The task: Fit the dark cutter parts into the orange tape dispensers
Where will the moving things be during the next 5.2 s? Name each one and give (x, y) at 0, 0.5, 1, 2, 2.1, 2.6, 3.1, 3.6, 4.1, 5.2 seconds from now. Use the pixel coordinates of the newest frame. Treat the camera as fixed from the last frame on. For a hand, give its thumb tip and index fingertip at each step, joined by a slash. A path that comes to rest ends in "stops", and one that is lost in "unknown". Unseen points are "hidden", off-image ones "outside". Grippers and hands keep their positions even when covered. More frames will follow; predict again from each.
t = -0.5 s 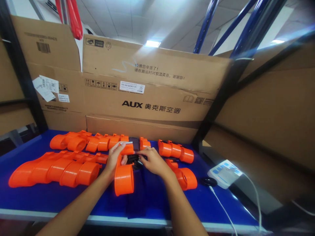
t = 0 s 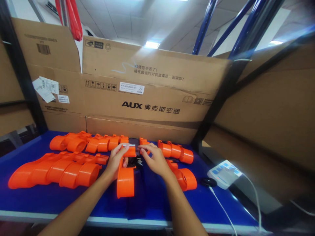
orange tape dispenser: (125, 176) (130, 182) (127, 178) (126, 167) (126, 162) (147, 136) (157, 147) (153, 145) stops
orange tape dispenser: (165, 149) (165, 149) (165, 149) (165, 149) (165, 149) (165, 149) (165, 149) (165, 149) (165, 148) (150, 138)
silver metal blade: (130, 145) (136, 151) (140, 148) hidden hidden hidden hidden hidden hidden hidden
left hand: (129, 145)/(131, 147) (135, 152)/(133, 151) (131, 148)/(129, 147) (121, 140)/(119, 144) (115, 138)/(114, 142) (115, 139)/(118, 138) (118, 141)/(124, 142) (119, 141)/(125, 142) (122, 143)/(126, 143) (130, 145)/(128, 139)
right hand: (142, 149)/(138, 147) (137, 151)/(137, 151) (143, 148)/(143, 148) (141, 155)/(139, 152) (137, 162)/(135, 151) (152, 143)/(156, 135) (155, 144)/(160, 140) (166, 143)/(167, 139) (163, 148)/(166, 144) (154, 146)/(159, 136)

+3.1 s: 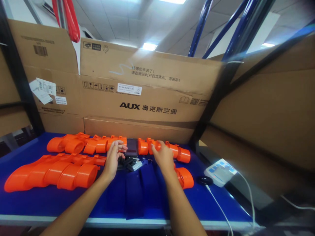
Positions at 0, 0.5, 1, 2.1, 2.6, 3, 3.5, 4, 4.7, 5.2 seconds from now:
orange tape dispenser: (161, 148) (161, 148) (162, 147) (146, 138) (130, 154) (128, 170) (135, 173) (134, 172) (123, 170) (125, 172)
black cutter piece: hidden hidden hidden (141, 120) (123, 134) (134, 141) (134, 145) (134, 144) (127, 143) (128, 145)
dark blue plastic plate: hidden hidden hidden (138, 134) (127, 140) hidden hidden hidden hidden hidden
left hand: (116, 141)/(122, 142) (117, 142)/(123, 142) (120, 143)/(124, 143) (128, 146)/(126, 139) (123, 143)/(123, 142) (128, 148)/(128, 143) (133, 150)/(131, 140) (133, 149)/(131, 139) (125, 144)/(124, 139) (126, 146)/(125, 141)
right hand: (153, 144)/(158, 140) (163, 143)/(165, 139) (161, 148)/(163, 144) (152, 145)/(156, 136) (139, 154)/(137, 145) (140, 150)/(138, 149) (142, 157)/(141, 158) (141, 154)/(138, 156) (148, 156)/(146, 156) (148, 160)/(147, 161)

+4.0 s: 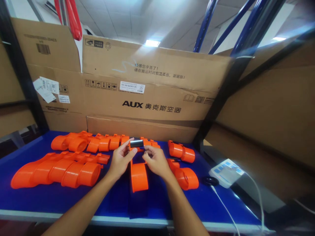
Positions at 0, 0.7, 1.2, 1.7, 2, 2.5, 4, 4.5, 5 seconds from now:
orange tape dispenser: (139, 174) (128, 172) (129, 174) (133, 177) (136, 180) (133, 178) (130, 182) stops
black cutter piece: (137, 144) (130, 142) (131, 144) (135, 148) (134, 150) stops
silver metal blade: (137, 141) hidden hidden (135, 145) (134, 147) (132, 147) stops
dark blue plastic plate: hidden hidden hidden hidden hidden (137, 154) (142, 151) (157, 147) (152, 157)
left hand: (136, 148)/(134, 138) (128, 144)/(127, 138) (129, 146)/(128, 140) (135, 148)/(134, 145) (139, 153)/(138, 148) (135, 148)/(135, 146) (133, 148)/(135, 148) stops
right hand: (145, 153)/(141, 155) (151, 155)/(149, 155) (151, 160)/(150, 160) (142, 154)/(142, 144) (142, 156)/(140, 147) (141, 156)/(137, 143) (145, 152)/(140, 149) (157, 147)/(155, 146) (155, 153)/(152, 152)

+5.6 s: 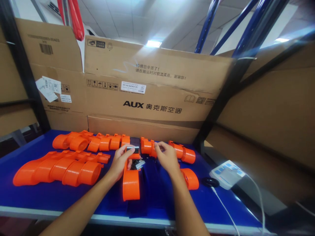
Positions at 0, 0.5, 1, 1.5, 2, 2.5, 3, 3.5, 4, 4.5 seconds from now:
orange tape dispenser: (131, 180) (132, 181) (128, 174) (128, 176) (130, 184) (131, 182) (126, 177) (123, 170) (125, 171) (128, 154)
black cutter piece: (134, 150) (136, 152) (142, 150) (142, 156) hidden hidden hidden hidden hidden hidden
silver metal blade: (133, 147) (133, 149) (127, 143) (129, 144) (136, 150) (138, 150) (143, 146) (139, 154) hidden hidden
left hand: (135, 148)/(135, 148) (136, 149)/(136, 148) (128, 142)/(130, 144) (130, 144)/(131, 146) (138, 152)/(135, 151) (138, 152)/(136, 150) (131, 146)/(130, 146) (124, 141)/(124, 145) (126, 142)/(125, 145) (109, 137)/(111, 138)
right hand: (155, 144)/(154, 149) (140, 155)/(137, 149) (148, 152)/(146, 148) (147, 158)/(143, 155) (142, 153)/(139, 151) (142, 151)/(140, 152) (148, 146)/(146, 148) (145, 152)/(145, 154) (144, 154)/(143, 155) (137, 169)/(137, 151)

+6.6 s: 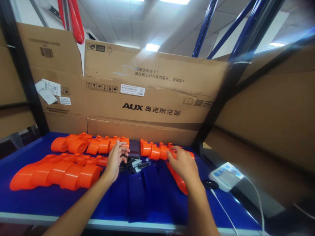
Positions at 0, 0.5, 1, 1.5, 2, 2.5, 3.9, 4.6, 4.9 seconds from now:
orange tape dispenser: (179, 180) (183, 180) (179, 178) (165, 163) (127, 161) (130, 170) hidden hidden (118, 166)
black cutter piece: hidden hidden hidden (161, 139) (127, 137) (133, 142) hidden hidden (125, 138)
left hand: (118, 141)/(125, 143) (123, 144)/(126, 145) (125, 145)/(127, 146) (135, 152)/(138, 147) unknown
right hand: (169, 151)/(171, 149) (174, 172)/(175, 167) (177, 172)/(175, 169) (165, 162)/(165, 160) (141, 140)/(137, 141) (138, 151)/(140, 154) (139, 151)/(137, 147) (127, 165)/(124, 166) (135, 149)/(133, 144)

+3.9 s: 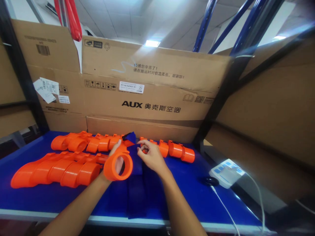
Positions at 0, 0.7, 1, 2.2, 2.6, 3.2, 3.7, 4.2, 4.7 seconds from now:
orange tape dispenser: hidden hidden (119, 165) (128, 171) (132, 171) (131, 172) (130, 177) (123, 175) (124, 176)
black cutter piece: hidden hidden (124, 136) (128, 145) stops
dark blue plastic plate: (132, 140) (131, 140) (131, 140) (135, 147) (135, 147) (136, 148) (140, 149) (148, 143) (152, 150)
right hand: (138, 149)/(137, 145) (127, 163)/(124, 164) (135, 146)/(132, 142) (136, 152)/(134, 142) (139, 153)/(133, 143) (139, 154)/(134, 144) (138, 153)/(136, 149) (148, 143)/(146, 143) (153, 149)/(151, 147)

